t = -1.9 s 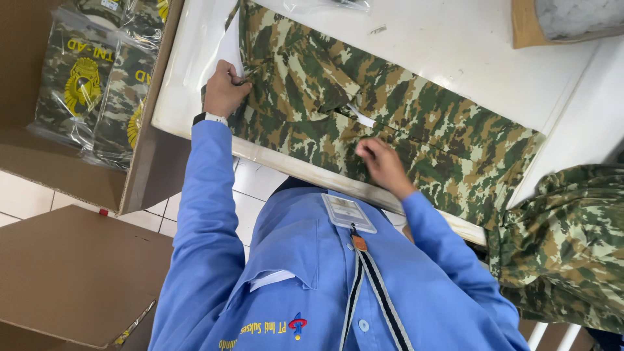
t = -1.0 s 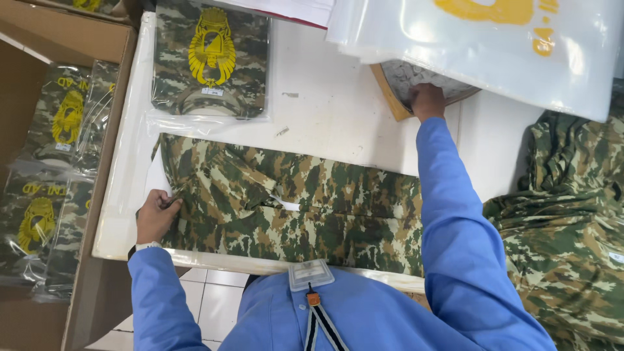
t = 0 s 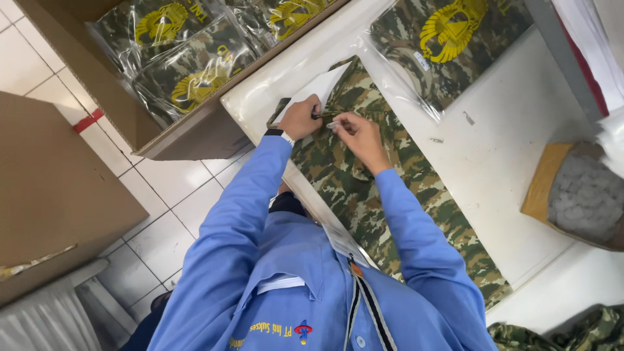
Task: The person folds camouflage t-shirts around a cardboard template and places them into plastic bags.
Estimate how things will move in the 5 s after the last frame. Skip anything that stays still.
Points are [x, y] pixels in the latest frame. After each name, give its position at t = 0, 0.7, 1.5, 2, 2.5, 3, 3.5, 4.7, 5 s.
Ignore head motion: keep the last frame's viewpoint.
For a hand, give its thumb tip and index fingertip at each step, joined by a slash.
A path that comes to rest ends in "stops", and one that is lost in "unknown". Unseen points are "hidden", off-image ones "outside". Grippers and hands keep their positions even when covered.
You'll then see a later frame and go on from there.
camouflage t-shirt with cardboard insert: [390, 180] [379, 172] [396, 179] [404, 197] [405, 201] [398, 182] [353, 139] [371, 191] [377, 195]
small clear plastic clip: [332, 126] [319, 109] [330, 111] [336, 113] [336, 113] [336, 113] hidden hidden hidden
left hand: [321, 122]/[316, 113] [319, 121]/[316, 110] [321, 116]/[318, 103] [387, 166]/[395, 155] [395, 199]/[398, 194] [397, 205]/[410, 203] [316, 151]/[306, 138] [375, 111]/[365, 98] [399, 119]/[392, 103]
right hand: [341, 129]/[338, 118] [327, 108]/[325, 110] [331, 127]/[327, 114] [458, 267]/[468, 243] [494, 320]/[498, 297] [477, 226]/[495, 227] [415, 144]/[427, 135] [448, 163]/[459, 169] [460, 177]/[464, 179]

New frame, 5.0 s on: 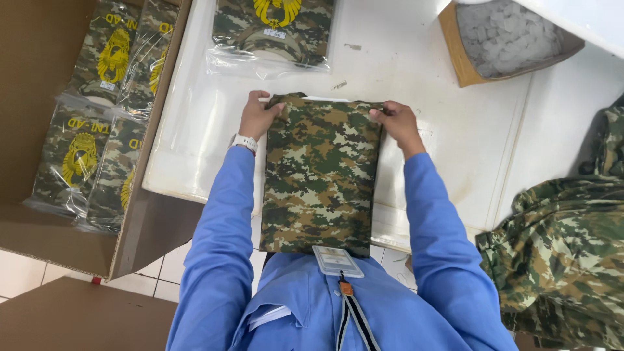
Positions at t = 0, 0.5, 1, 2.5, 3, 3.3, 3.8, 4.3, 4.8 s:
camouflage t-shirt with cardboard insert: [321, 175] [445, 80] [386, 145] stops
clear plastic bag with yellow emblem: hidden hidden hidden outside [390, 102] [330, 137] [317, 141] [323, 144] [296, 125]
left hand: [283, 105]/[269, 96] [349, 108]/[368, 103] [314, 201]/[322, 203] [287, 174]/[294, 171] [265, 133]/[298, 124] [251, 142]/[246, 136] [256, 181]/[252, 175] [295, 174]/[282, 189] [239, 134]/[237, 133]
right hand: [373, 112]/[379, 110] [530, 147]/[541, 144] [417, 229]/[410, 225] outside [343, 179]/[342, 179] [327, 212]/[329, 208] [310, 184]/[306, 177] [294, 176]/[294, 179] [376, 156]/[377, 166]

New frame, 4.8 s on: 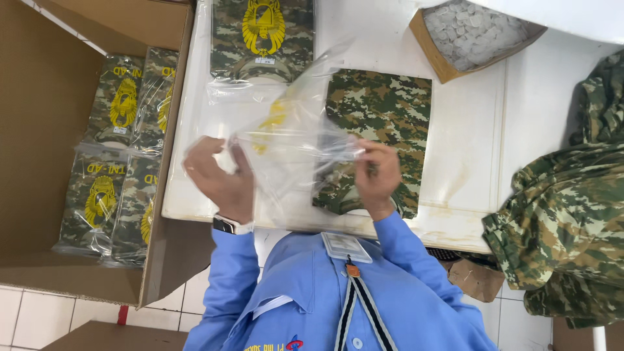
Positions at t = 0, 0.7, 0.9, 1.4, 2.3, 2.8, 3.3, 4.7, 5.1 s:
camouflage t-shirt with cardboard insert: [375, 139] [375, 139] [375, 139] [375, 139] [375, 139] [375, 139] [375, 139] [360, 149] [367, 133]
clear plastic bag with yellow emblem: [288, 132] [354, 115] [347, 103] [338, 9] [384, 43] [384, 40] [382, 46] [363, 38] [367, 39]
left hand: [240, 146]/[238, 146] [326, 178]/[330, 162] [308, 157]/[301, 135] [290, 38]/outside [347, 56]/[338, 51] [340, 54]/[335, 58] [340, 65]/[335, 67] [320, 75]/[320, 74] [322, 71]/[321, 71]
right hand: [363, 149]/[364, 158] [419, 181]/[419, 170] [414, 158]/[406, 150] [398, 38]/[410, 23] [438, 78]/[429, 88] [439, 71]/[431, 78] [433, 98]/[427, 97] [409, 107]/[406, 100] [325, 121]/[323, 122]

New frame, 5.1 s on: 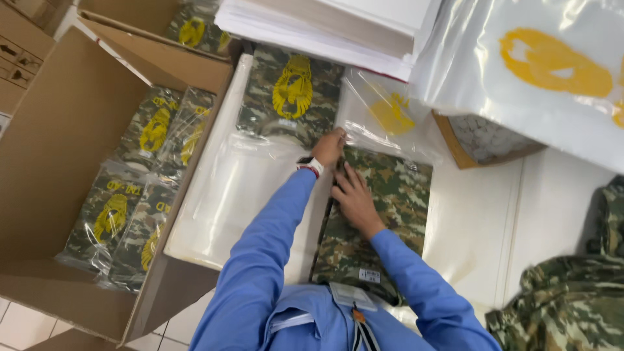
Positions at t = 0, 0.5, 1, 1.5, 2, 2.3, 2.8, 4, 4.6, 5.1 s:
camouflage t-shirt with cardboard insert: [375, 222] [386, 201] [382, 221] [382, 221] [382, 221] [382, 221] [373, 232] [347, 208] [278, 86] [294, 87]
clear plastic bag with yellow emblem: [390, 115] [385, 117] [386, 115] [390, 127] [389, 123] [380, 161] [367, 217] [354, 208] [281, 93] [292, 94]
left hand: [343, 137]/[343, 136] [343, 159]/[341, 158] [332, 156]/[331, 147] [333, 171]/[329, 169] [324, 174]/[320, 174] [306, 214]/[302, 217] [294, 272]/[291, 274] [288, 243]/[290, 226] [203, 238]/[211, 236] [228, 234]/[237, 231]
right hand: [338, 191]/[336, 192] [354, 175]/[350, 175] [434, 169]/[437, 170] [436, 193]/[440, 192] [427, 202]/[425, 205] [409, 253]/[410, 251] [399, 312]/[404, 316] [394, 235]/[393, 233] [308, 109]/[333, 106] [332, 133]/[347, 124]

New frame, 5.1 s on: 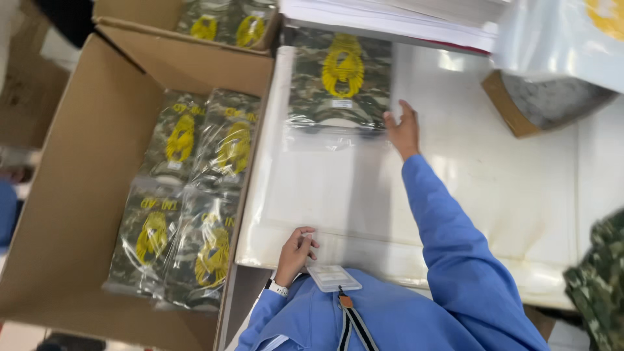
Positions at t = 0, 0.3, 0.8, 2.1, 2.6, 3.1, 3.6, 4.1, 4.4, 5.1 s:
camouflage t-shirt: [600, 288] [600, 288] outside outside outside outside [483, 236] [450, 233] [449, 218] [449, 201]
left hand: [309, 238]/[315, 234] [375, 234]/[379, 232] [517, 289]/[520, 288] outside unknown
right hand: [387, 119]/[399, 108] [457, 245]/[458, 231] outside outside unknown

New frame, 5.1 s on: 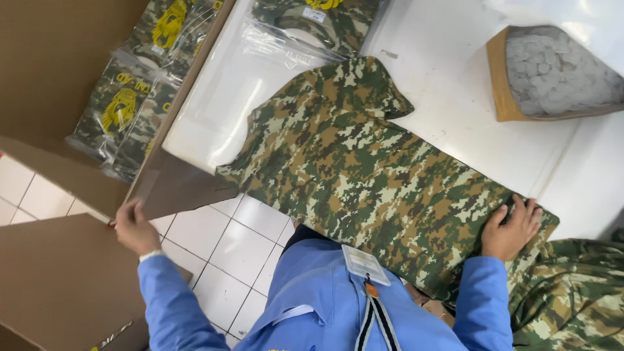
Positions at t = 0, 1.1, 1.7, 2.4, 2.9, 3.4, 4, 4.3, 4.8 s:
camouflage t-shirt: [380, 180] [379, 200] [379, 201] [364, 193] stops
left hand: [142, 206]/[141, 204] [352, 116]/[338, 95] [224, 199]/[206, 181] [197, 185]/[177, 163] [191, 178]/[176, 158] outside outside outside outside
right hand: [506, 208]/[515, 198] [545, 199]/[561, 186] [464, 266]/[483, 261] outside outside outside outside outside outside

